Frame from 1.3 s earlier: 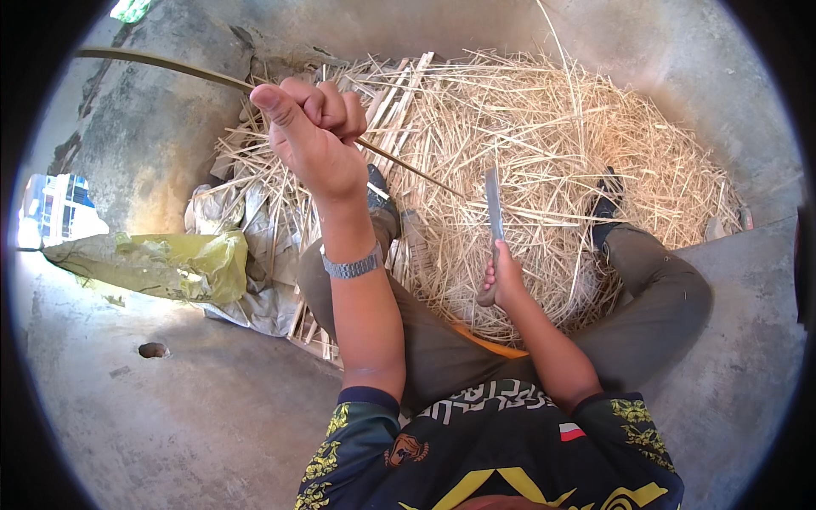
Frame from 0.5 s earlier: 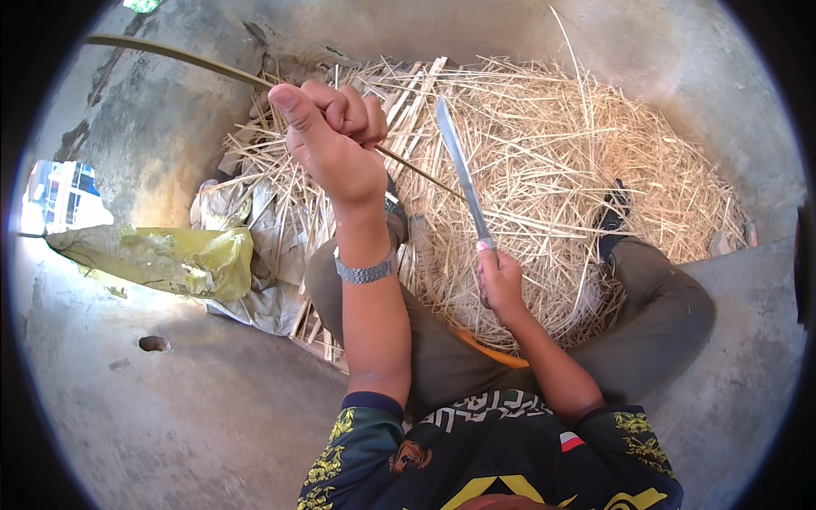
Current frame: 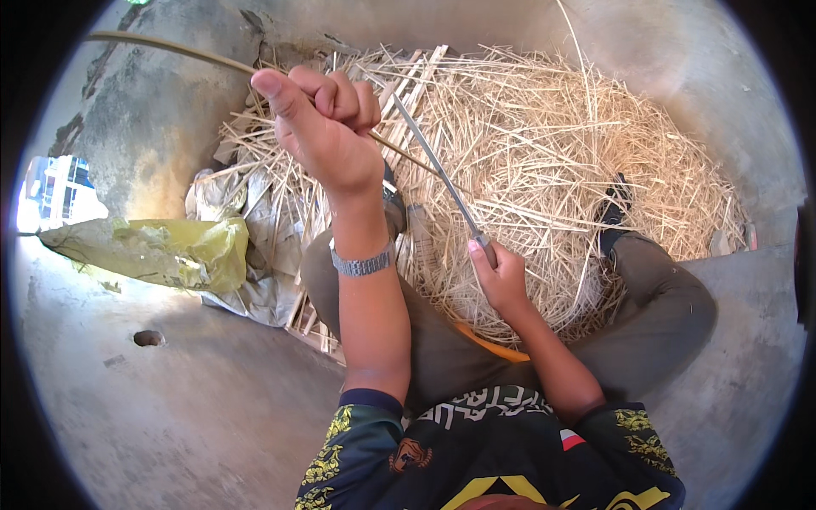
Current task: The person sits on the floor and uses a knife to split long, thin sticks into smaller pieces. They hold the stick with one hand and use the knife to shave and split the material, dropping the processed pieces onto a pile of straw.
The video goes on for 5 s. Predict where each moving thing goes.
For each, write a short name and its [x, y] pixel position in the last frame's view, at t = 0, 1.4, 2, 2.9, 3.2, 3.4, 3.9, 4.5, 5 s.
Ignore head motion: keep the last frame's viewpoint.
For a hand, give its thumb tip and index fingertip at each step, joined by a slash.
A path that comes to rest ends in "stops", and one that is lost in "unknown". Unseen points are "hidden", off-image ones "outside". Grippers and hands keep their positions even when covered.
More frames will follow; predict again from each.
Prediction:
long knife with wooden handle: [446, 181] [458, 197] [441, 193] [472, 206] [435, 186] [488, 224] [461, 197] [465, 195] [499, 207]
long thin bamboo strip: [274, 82] [275, 134] [282, 133] [301, 118] [310, 119] [306, 120] [279, 155] [258, 348] [263, 347]
left hand: [246, 88]/[316, 115] [220, 134]/[293, 150] [220, 131]/[290, 149] [240, 109]/[307, 137] [239, 107]/[308, 136] [248, 116]/[318, 139] [88, 211]/[195, 198] unknown
right hand: [473, 246]/[482, 269] [475, 244]/[486, 271] [467, 246]/[482, 273] [481, 246]/[488, 275] [464, 246]/[474, 265] [491, 254]/[494, 276] [477, 248]/[481, 271] [480, 241]/[488, 263] [501, 237]/[510, 253]

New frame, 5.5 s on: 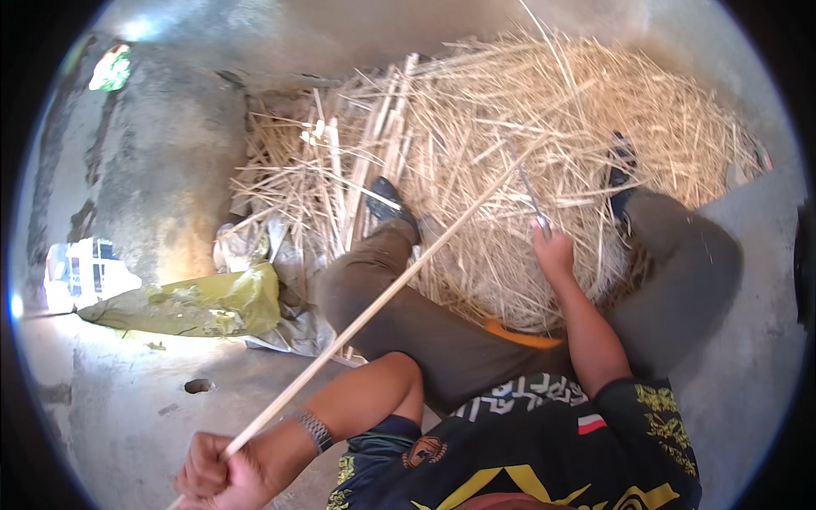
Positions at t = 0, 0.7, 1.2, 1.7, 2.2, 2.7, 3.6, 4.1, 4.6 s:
long knife with wooden handle: [530, 194] [442, 177] [487, 210] [531, 177] [501, 200] [483, 208] [496, 228] [486, 231] [489, 237]
long thin bamboo strip: [300, 382] [287, 332] [281, 331] [250, 338] [276, 196] [282, 162] [280, 142] [269, 160] [266, 192]
left hand: [178, 508]/[209, 497] [154, 476]/[186, 468] [162, 496]/[196, 482] [163, 499]/[194, 462] [165, 208]/[228, 207] [184, 158]/[241, 163] [207, 127]/[259, 138] [201, 154]/[252, 159] [192, 190]/[236, 180]
right hand: [533, 225]/[542, 244] [484, 228]/[496, 235] [490, 225]/[499, 236] [531, 202]/[529, 233] [505, 223]/[512, 254] [500, 245]/[510, 270] [509, 253]/[521, 271] [501, 257]/[516, 279] [503, 261]/[520, 280]

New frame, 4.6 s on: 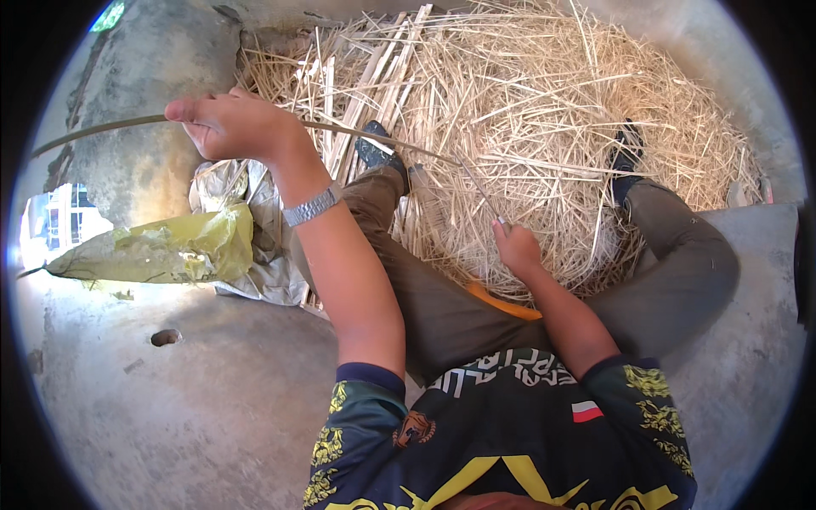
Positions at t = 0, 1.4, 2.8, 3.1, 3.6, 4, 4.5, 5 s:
long knife with wooden handle: [482, 194] [487, 155] [480, 160] [494, 154] [485, 155] [474, 163] [445, 126] [434, 132]
long thin bamboo strip: [249, 119] [209, 322] [260, 154] [255, 159] [243, 179] [230, 188] [236, 179] [231, 164]
left hand: [163, 115]/[215, 105] [113, 417]/[140, 410] [135, 174]/[180, 164] [138, 185]/[176, 175] [125, 208]/[167, 195] [120, 249]/[162, 220] [138, 229]/[178, 208] [151, 191]/[196, 179]
right hand: [494, 221]/[508, 243] [506, 202]/[516, 220] [497, 191]/[508, 222] [496, 208]/[506, 227] [503, 193]/[510, 219] [494, 201]/[507, 228] [460, 171]/[470, 197] [455, 173]/[467, 191]

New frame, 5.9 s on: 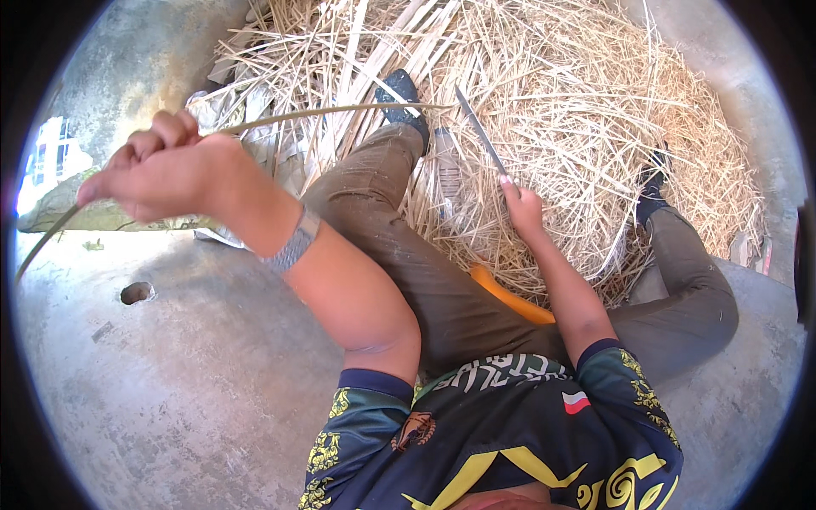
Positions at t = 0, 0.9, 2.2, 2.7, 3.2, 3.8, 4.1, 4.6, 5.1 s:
long knife with wooden handle: [486, 142] [490, 111] [464, 138] [472, 132] [464, 136] [466, 134] [474, 150] [478, 118] [477, 129]
long thin bamboo strip: [226, 131] [252, 103] [226, 117] [233, 130] [242, 118] [238, 121] [240, 107] [251, 83] [245, 84]
left hand: [80, 210]/[143, 172] [83, 187]/[146, 133] [86, 189]/[147, 144] [95, 210]/[153, 172] [91, 201]/[154, 154] [101, 191]/[156, 155] [95, 167]/[150, 132] [102, 124]/[162, 88] [106, 119]/[159, 85]
right hand: [505, 180]/[511, 207] [490, 155]/[489, 171] [479, 169]/[492, 192] [481, 161]/[491, 189] [479, 169]/[488, 194] [481, 170]/[493, 193] [486, 171]/[496, 188] [496, 159]/[504, 187] [486, 158]/[497, 178]

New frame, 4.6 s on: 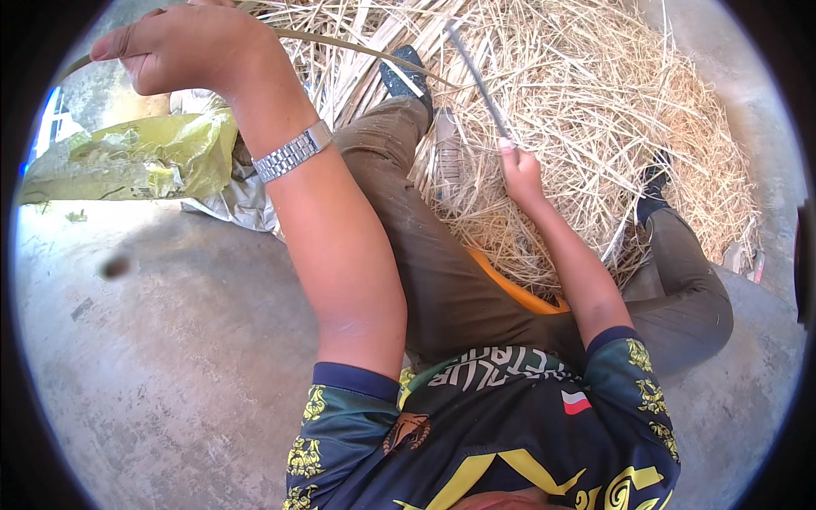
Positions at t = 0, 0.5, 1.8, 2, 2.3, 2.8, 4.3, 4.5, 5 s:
long knife with wooden handle: [487, 99] [484, 111] [478, 91] [470, 99] [475, 101] [484, 106] [685, 97] [625, 78] [637, 76]
long thin bamboo strip: [261, 31] [254, 34] [218, 46] [171, 35] [150, 35] [153, 35] [745, 442] hidden [769, 350]
left hand: [95, 67]/[164, 32] [100, 64]/[161, 30] [98, 78]/[165, 58] [106, 59]/[179, 35] [115, 45]/[184, 28] [122, 39]/[186, 26] unknown
right hand: [502, 143]/[507, 172] [492, 141]/[500, 162] [494, 145]/[498, 171] [489, 128]/[500, 150] [492, 132]/[502, 145] [496, 132]/[506, 157] [682, 174]/[664, 189] [663, 208]/[653, 207] [676, 202]/[655, 198]

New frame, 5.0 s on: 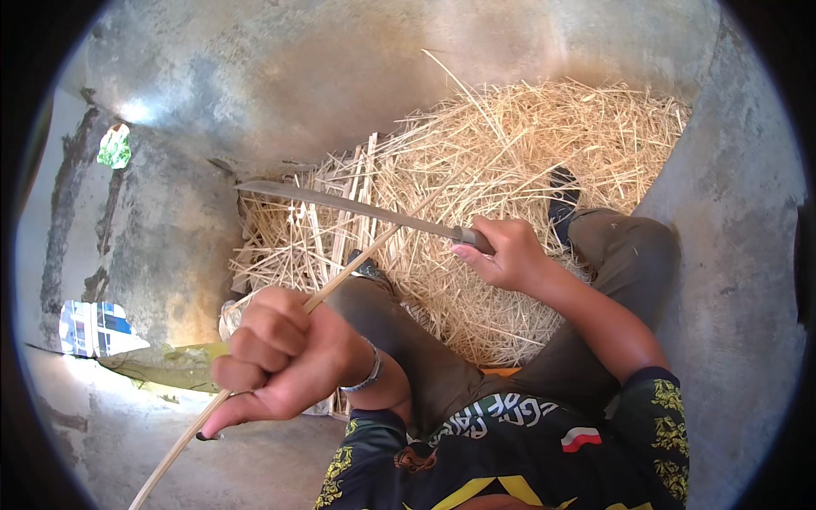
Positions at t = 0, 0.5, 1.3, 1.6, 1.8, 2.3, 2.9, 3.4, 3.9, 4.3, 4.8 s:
long knife with wooden handle: [380, 214] [379, 216] [533, 145] [524, 156] [518, 158] [533, 159] [533, 164] [526, 170] [523, 178] [506, 163] [407, 223]
long thin bamboo strip: [312, 302] [289, 388] [288, 378] [254, 298] [355, 289] [591, 259] [586, 303] [584, 314] [592, 282] [379, 193] [213, 300]
left hand: [207, 429]/[260, 378] outside/[258, 484] outside/[232, 498] [178, 382]/[219, 342] [328, 150]/[340, 145] [559, 256]/[545, 239] [549, 296]/[540, 285] [549, 303]/[540, 293] [543, 279]/[541, 262] [369, 117]/[368, 124] [162, 331]/[210, 311]
right hand: [459, 243]/[483, 244] [464, 244]/[483, 237] [538, 171]/[537, 203] [532, 167]/[526, 200] [526, 170]/[523, 200] [547, 175]/[531, 193] [540, 163]/[535, 190] [533, 168]/[529, 196] [534, 167]/[526, 195] [505, 183]/[512, 202] [437, 289]/[449, 300]

